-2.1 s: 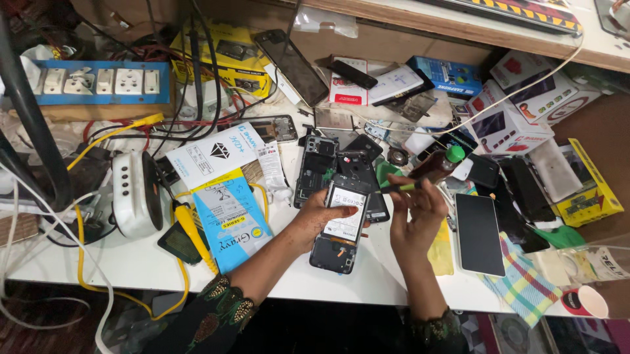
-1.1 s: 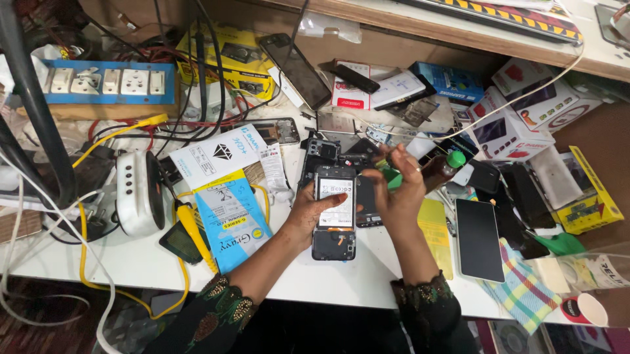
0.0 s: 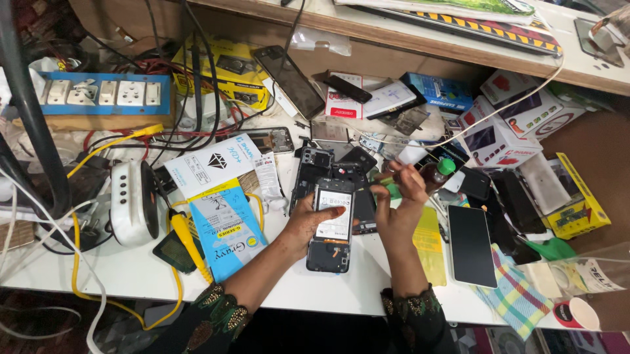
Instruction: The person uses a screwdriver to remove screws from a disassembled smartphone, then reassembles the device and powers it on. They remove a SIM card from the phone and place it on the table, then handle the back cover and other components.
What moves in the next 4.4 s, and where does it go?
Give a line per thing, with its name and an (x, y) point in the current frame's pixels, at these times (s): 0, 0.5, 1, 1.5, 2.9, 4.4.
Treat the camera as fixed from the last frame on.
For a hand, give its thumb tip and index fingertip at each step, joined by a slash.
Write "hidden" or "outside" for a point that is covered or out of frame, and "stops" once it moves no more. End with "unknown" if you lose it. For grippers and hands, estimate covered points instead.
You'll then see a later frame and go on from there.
green and black screwdriver: (386, 180) (386, 181) (388, 181) (389, 178) (388, 178) (418, 179)
right hand: (379, 184)/(405, 176) (374, 183)/(400, 173) (374, 186)/(410, 177) (379, 184)/(403, 174) (381, 185)/(401, 172) (408, 176)/(441, 165)

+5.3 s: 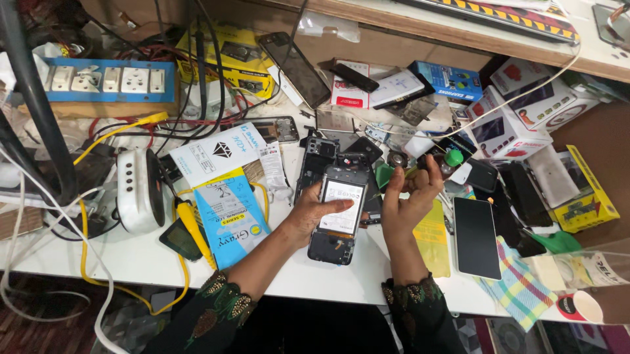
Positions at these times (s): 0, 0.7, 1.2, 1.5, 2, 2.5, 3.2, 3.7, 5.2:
opened smartphone with white battery: (339, 217) (342, 225) (329, 210) (331, 214) (328, 208) (330, 211) (342, 234) stops
green and black screwdriver: (417, 172) (436, 173) (424, 177) (407, 182) (406, 186) (405, 184) (421, 175) (401, 164) (399, 164)
left hand: (350, 205)/(354, 188) (355, 216)/(363, 193) (339, 193)/(340, 181) (343, 197)/(345, 185) (338, 190)/(336, 179) (341, 193)/(342, 185) (360, 224)/(360, 207) (361, 225)/(364, 210) (362, 227)/(368, 207)
right hand: (398, 171)/(430, 158) (428, 167)/(472, 164) (411, 187)/(447, 161) (395, 191)/(426, 164) (392, 197)/(420, 165) (391, 196)/(419, 165) (413, 178)/(446, 155) (390, 168)/(427, 144) (384, 169)/(424, 145)

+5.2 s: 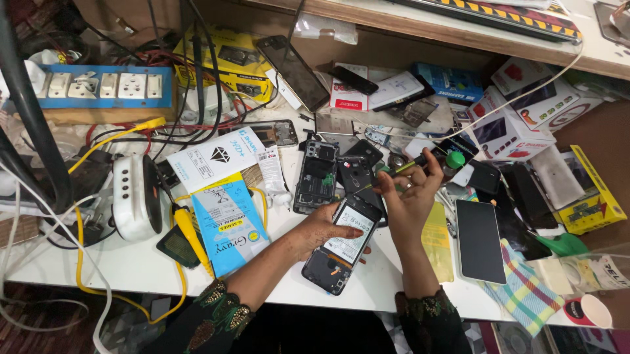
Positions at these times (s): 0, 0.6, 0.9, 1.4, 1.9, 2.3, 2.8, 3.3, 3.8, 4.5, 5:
green and black screwdriver: (398, 171) (403, 172) (403, 176) (399, 177) (388, 178) (374, 179) (367, 176) (366, 177) (370, 179) stops
right hand: (383, 175)/(423, 151) (386, 176)/(428, 152) (388, 181)/(436, 161) (381, 185)/(424, 165) (374, 186)/(409, 163) (359, 185)/(388, 170) (358, 184)/(377, 170) (362, 184)/(376, 172) (355, 185)/(386, 178) stops

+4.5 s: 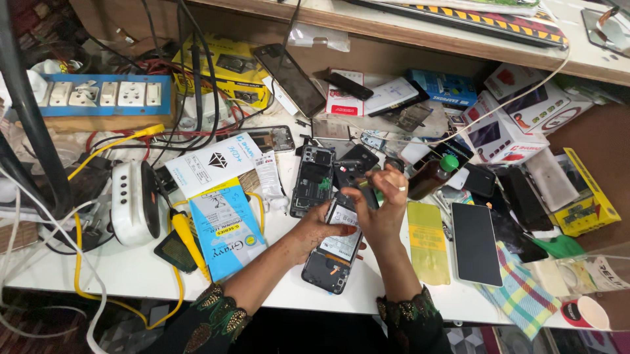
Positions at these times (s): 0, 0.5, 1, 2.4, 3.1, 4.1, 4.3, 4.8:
opened smartphone with white battery: (337, 243) (335, 243) (335, 243) (336, 238) (329, 223) (330, 225) (334, 232) (341, 248)
green and black screwdriver: (364, 182) (364, 181) (360, 182) (429, 175) (398, 184) (401, 181) (414, 178) (402, 178)
left hand: (353, 230)/(354, 212) (354, 230)/(356, 211) (353, 230)/(356, 207) (351, 226)/(353, 208) (339, 206)/(338, 194) (342, 208)/(339, 194) (350, 218)/(350, 202) (358, 238)/(363, 220)
right hand: (349, 186)/(377, 177) (347, 187)/(375, 178) (361, 188)/(367, 177) (414, 178)/(456, 163) (387, 192)/(412, 165) (388, 188)/(418, 162) (405, 181)/(437, 162) (395, 180)/(423, 160)

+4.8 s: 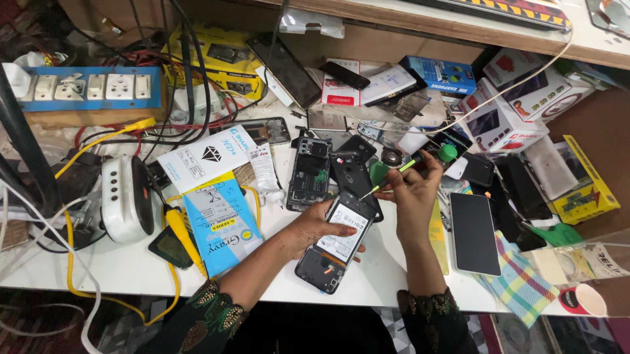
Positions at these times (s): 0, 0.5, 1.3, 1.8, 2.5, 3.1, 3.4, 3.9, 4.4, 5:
green and black screwdriver: (399, 170) (397, 170) (396, 170) (396, 171) (401, 173) (374, 186) stops
right hand: (391, 172)/(419, 151) (388, 171)/(417, 151) (387, 172)/(419, 151) (387, 171)/(418, 150) (385, 178)/(426, 155) (368, 193)/(381, 180) (367, 191)/(381, 181) (365, 190)/(387, 182) (359, 191)/(388, 183) (369, 189)/(381, 183)

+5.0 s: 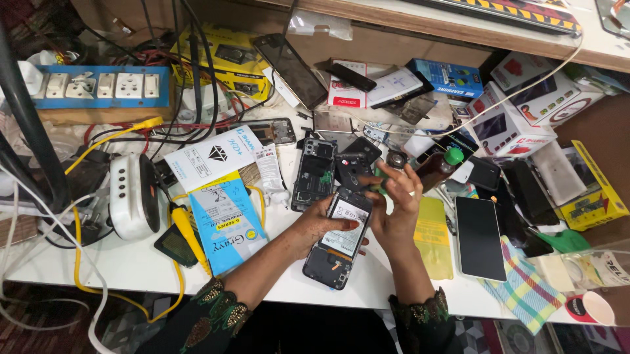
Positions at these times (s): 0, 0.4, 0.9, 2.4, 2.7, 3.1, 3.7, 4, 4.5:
opened smartphone with white battery: (339, 238) (338, 238) (339, 238) (324, 213) (313, 201) (315, 202) (318, 206) (321, 210) (332, 214)
green and black screwdriver: (381, 185) (380, 186) (380, 185) (385, 194) (397, 200) (396, 207) (395, 220) stops
left hand: (355, 225)/(358, 206) (355, 225)/(359, 207) (355, 227)/(360, 205) (334, 195)/(338, 180) (319, 180)/(322, 166) (319, 182)/(322, 167) (320, 183)/(322, 173) (317, 178)/(327, 179) (304, 167)/(340, 175)
right hand: (375, 190)/(389, 185) (366, 189)/(390, 185) (371, 193)/(393, 180) (385, 199)/(389, 177) (395, 213)/(404, 194) (380, 215)/(372, 192) (346, 225)/(330, 204) (332, 229)/(318, 212) (344, 224)/(330, 210)

